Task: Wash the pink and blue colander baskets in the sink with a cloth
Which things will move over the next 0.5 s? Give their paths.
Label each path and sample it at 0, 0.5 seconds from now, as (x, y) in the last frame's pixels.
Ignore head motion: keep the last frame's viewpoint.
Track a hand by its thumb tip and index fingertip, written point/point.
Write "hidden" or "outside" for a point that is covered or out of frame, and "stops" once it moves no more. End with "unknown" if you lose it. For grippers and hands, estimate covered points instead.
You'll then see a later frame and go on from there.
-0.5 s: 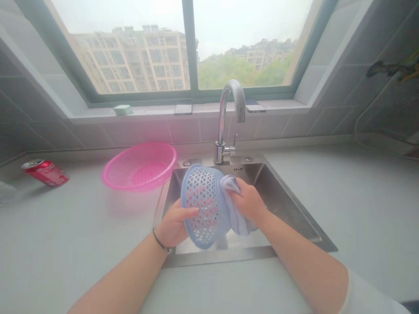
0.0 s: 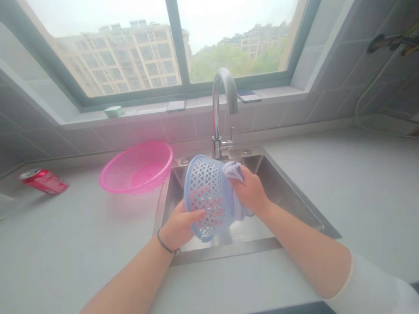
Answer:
white cloth with blue stripes: (236, 188) (221, 193)
right hand: (230, 180)/(228, 178) (227, 191)/(220, 187)

